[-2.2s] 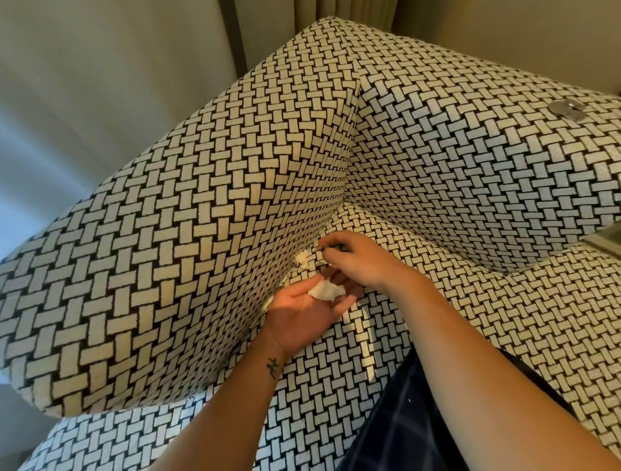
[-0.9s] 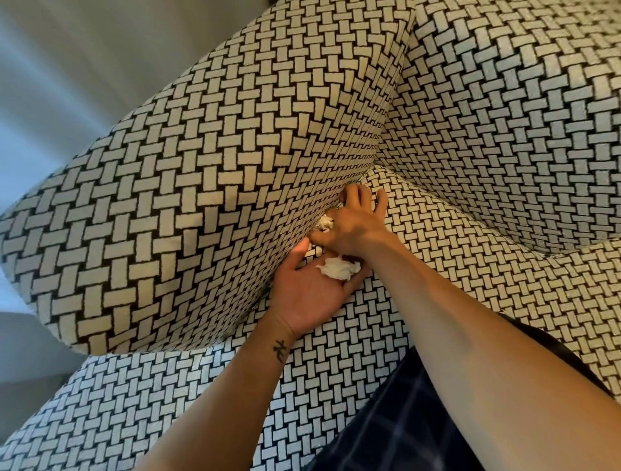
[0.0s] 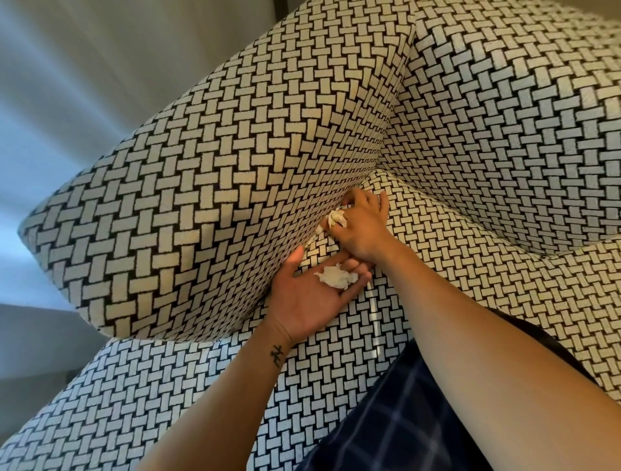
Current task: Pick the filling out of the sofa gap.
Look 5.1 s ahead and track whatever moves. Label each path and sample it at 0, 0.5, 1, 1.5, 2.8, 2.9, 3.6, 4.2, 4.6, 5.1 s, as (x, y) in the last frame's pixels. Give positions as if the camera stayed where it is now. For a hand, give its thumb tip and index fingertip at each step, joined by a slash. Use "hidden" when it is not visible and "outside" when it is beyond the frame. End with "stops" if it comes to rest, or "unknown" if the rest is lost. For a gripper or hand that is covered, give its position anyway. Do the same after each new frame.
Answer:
white filling wad: (336, 277) (334, 272) (332, 270) (331, 272) (319, 280) (321, 282) stops
left hand: (308, 249)/(352, 262) (317, 255)/(342, 258) (329, 255)/(353, 254) (331, 264)/(354, 265) (307, 263)/(338, 271) (312, 270)/(341, 275) (325, 279)/(342, 272) (320, 277)/(345, 274) (323, 280)/(340, 272) (323, 275)/(342, 269)
right hand: (323, 222)/(333, 229) (324, 271)/(328, 240) (339, 252)/(330, 241) (342, 258)/(321, 234) (314, 245)/(322, 228) (310, 246)/(320, 231) (300, 252)/(317, 234) (291, 258)/(311, 242) (300, 247)/(310, 249) (303, 247)/(309, 245)

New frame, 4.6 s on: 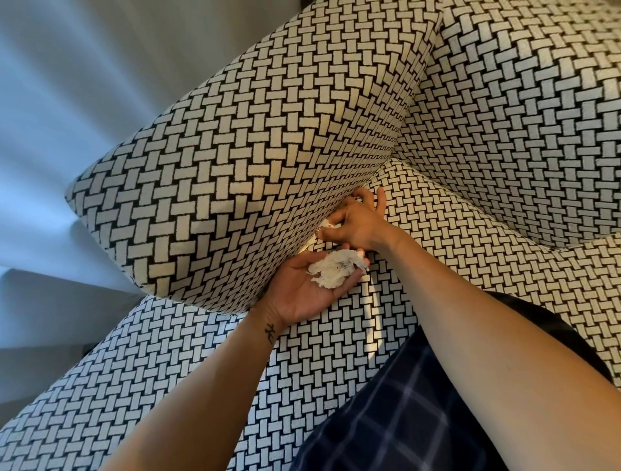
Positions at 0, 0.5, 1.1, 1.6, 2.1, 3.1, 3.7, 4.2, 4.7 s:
white filling wad: (337, 268) (337, 266) (334, 261) (333, 272) (377, 252) (551, 221) (567, 231) (583, 233) outside
left hand: (340, 259)/(355, 254) (339, 256)/(356, 252) (323, 250)/(352, 246) (341, 258)/(360, 260) (390, 242)/(404, 240) (587, 200)/(611, 193) (618, 223)/(609, 202) (612, 259)/(617, 213) outside
right hand: (315, 230)/(324, 233) (319, 230)/(324, 229) (341, 241)/(337, 234) (347, 263)/(347, 262) (403, 237)/(395, 219) (586, 184)/(580, 168) (573, 219)/(575, 197) (610, 210)/(602, 194) outside

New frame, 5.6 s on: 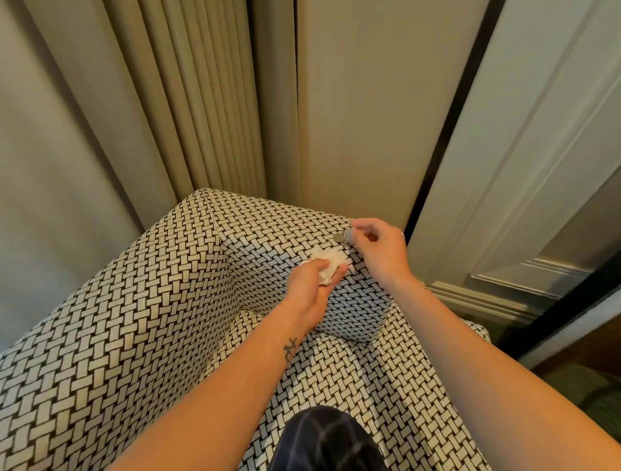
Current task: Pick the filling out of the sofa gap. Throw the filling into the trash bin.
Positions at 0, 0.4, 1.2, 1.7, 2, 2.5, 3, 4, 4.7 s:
white filling wad: (328, 262) (329, 262) (368, 290) (499, 372) (576, 428) outside outside hidden hidden
left hand: (332, 266)/(329, 259) (332, 266)/(328, 258) (376, 290)/(380, 279) (503, 353)/(514, 356) (567, 406)/(571, 412) (595, 439)/(603, 457) (590, 454)/(586, 462) (395, 353)/(409, 355) (174, 436)/(204, 425)
right hand: (353, 230)/(349, 223) (347, 230)/(342, 228) (384, 262)/(373, 255) (515, 368)/(511, 349) (607, 429)/(600, 408) outside outside (421, 368)/(407, 349) (182, 406)/(170, 406)

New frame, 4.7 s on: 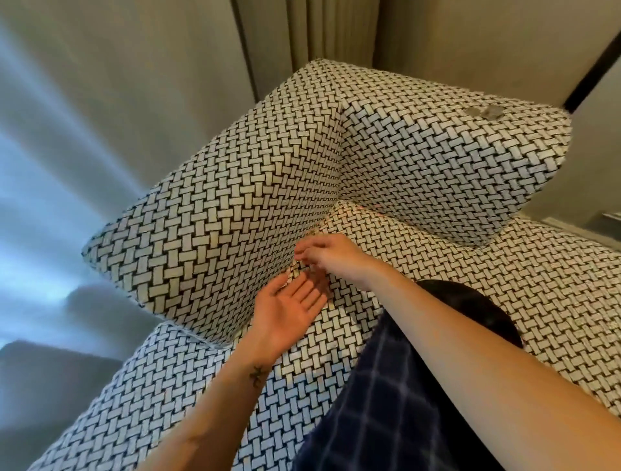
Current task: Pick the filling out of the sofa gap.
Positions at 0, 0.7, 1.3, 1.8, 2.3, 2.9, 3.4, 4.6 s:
small white filling wad: hidden hidden hidden (274, 309) (273, 329) (280, 327) (274, 331) (263, 341)
left hand: (292, 278)/(313, 279) (267, 292)/(309, 303) (271, 293)/(306, 302) (271, 302)/(295, 301) (259, 314)/(287, 317) (261, 310)/(299, 317) (256, 315)/(293, 320) (272, 334)/(276, 311)
right hand: (302, 252)/(291, 251) (263, 293)/(285, 282) (265, 287)/(275, 289) (276, 317)/(265, 303) (263, 301)/(275, 287) (253, 307)/(270, 285) (259, 301)/(267, 293) (273, 298)/(262, 296)

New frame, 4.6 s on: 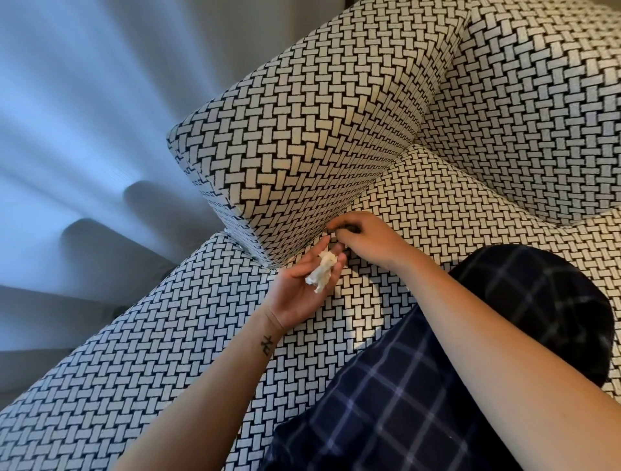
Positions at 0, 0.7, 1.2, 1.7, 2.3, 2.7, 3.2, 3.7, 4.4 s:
small white filling wad: (321, 271) (322, 280) (332, 278) (405, 213) (601, 100) outside outside outside outside
silver coin: hidden hidden (318, 241) (421, 178) outside outside outside hidden hidden
left hand: (334, 266)/(337, 245) (332, 275)/(344, 266) (336, 275)/(348, 260) (409, 211)/(416, 194) (605, 109)/(604, 102) outside outside outside outside
right hand: (337, 231)/(325, 227) (301, 240)/(312, 236) (317, 238)/(317, 235) (424, 178)/(416, 172) outside outside outside outside outside

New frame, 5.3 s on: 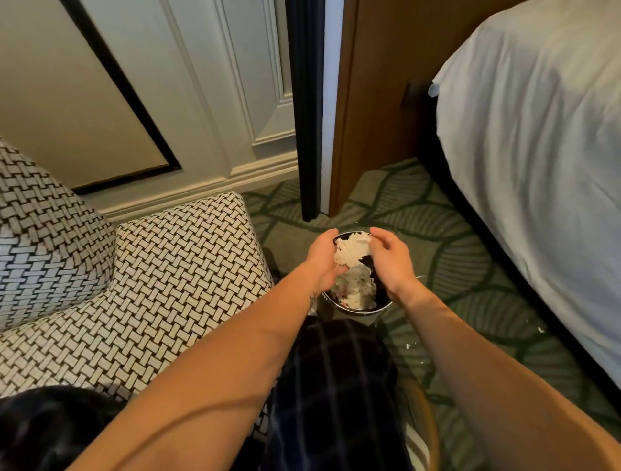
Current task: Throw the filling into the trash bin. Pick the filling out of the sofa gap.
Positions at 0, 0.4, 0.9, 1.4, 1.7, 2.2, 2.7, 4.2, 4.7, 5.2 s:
small white filling wad: (352, 250) (357, 280) hidden hidden hidden hidden hidden hidden hidden hidden
left hand: (340, 234)/(347, 238) (336, 240)/(340, 243) (246, 241)/(265, 235) outside outside outside outside outside outside outside
right hand: (373, 244)/(369, 232) (369, 250)/(360, 239) (277, 239)/(263, 227) outside outside outside outside outside outside outside

